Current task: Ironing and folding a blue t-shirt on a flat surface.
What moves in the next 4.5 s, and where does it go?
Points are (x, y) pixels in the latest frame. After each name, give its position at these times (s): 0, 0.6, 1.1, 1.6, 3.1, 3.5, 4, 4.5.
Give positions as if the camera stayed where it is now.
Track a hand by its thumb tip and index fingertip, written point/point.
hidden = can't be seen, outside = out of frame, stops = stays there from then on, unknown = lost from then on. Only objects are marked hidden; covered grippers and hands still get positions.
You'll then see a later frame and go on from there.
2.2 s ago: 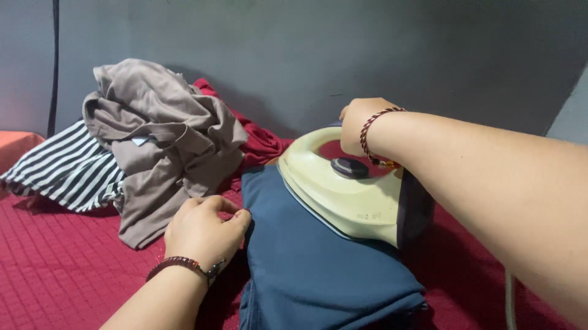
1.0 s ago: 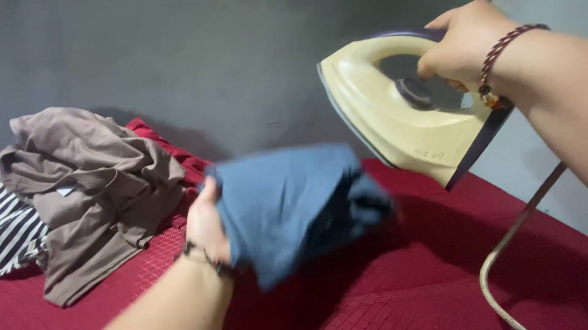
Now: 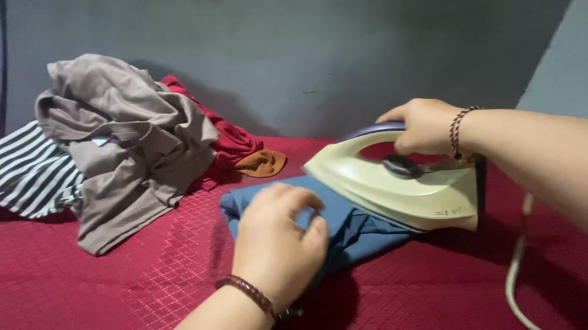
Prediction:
cream and purple clothes iron: (400, 183) (375, 163) (383, 154) (363, 137) (366, 162) (346, 193) (299, 187) (296, 207)
folded blue t-shirt: (317, 225) (316, 220) (318, 212) (324, 216) (298, 223) stops
left hand: (315, 217)/(311, 204) (340, 223)/(345, 217) (368, 198)/(369, 198) (427, 222)/(428, 207) (246, 203)/(218, 205) (224, 192)/(224, 202) (162, 181)/(161, 183) (142, 179)/(151, 183)
right hand: (400, 146)/(379, 126) (380, 132)/(357, 111) (391, 122)/(369, 104) (376, 105)/(355, 82) (375, 124)/(356, 109) (347, 157)/(325, 142) (301, 144)/(279, 133) (305, 154)/(280, 135)

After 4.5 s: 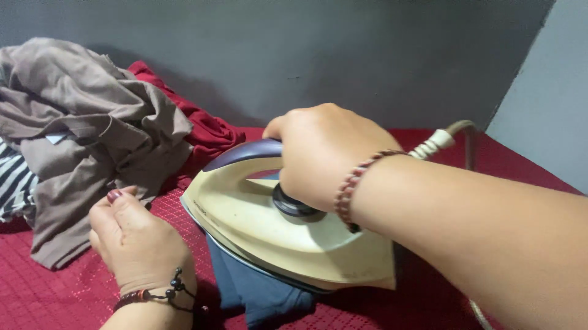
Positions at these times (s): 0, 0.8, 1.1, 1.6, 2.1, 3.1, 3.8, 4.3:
cream and purple clothes iron: (289, 225) (391, 194) (338, 215) (358, 186) (338, 204) (472, 206) (549, 146) (545, 153)
folded blue t-shirt: (276, 275) (276, 275) (276, 275) (276, 275) (276, 275) (341, 239) (338, 216) (363, 206)
left hand: (118, 194)/(130, 195) (253, 225)/(236, 189) (230, 214)/(212, 189) (232, 217)/(214, 190) (234, 218)/(217, 195) (309, 191)/(290, 181) (323, 154)/(330, 182) (303, 164)/(324, 176)
right hand: (299, 168)/(271, 144) (400, 149)/(386, 133) (341, 166)/(322, 148) (372, 136)/(352, 114) (348, 151)/(327, 131) (443, 164)/(433, 143) (566, 166)/(583, 173) (545, 188)/(549, 220)

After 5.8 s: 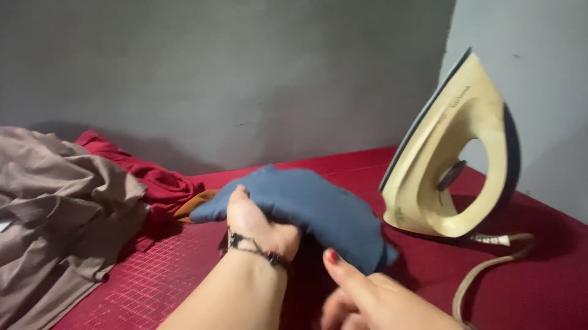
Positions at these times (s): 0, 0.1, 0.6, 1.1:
folded blue t-shirt: (303, 211) (277, 190) (258, 185) (346, 98)
left hand: (242, 184)/(276, 169) (224, 169)/(258, 151) (129, 222)/(197, 167) (266, 105)/(290, 107)
right hand: (341, 259)/(338, 309) (331, 202)/(279, 259) (338, 149)/(336, 148) (401, 68)/(399, 84)

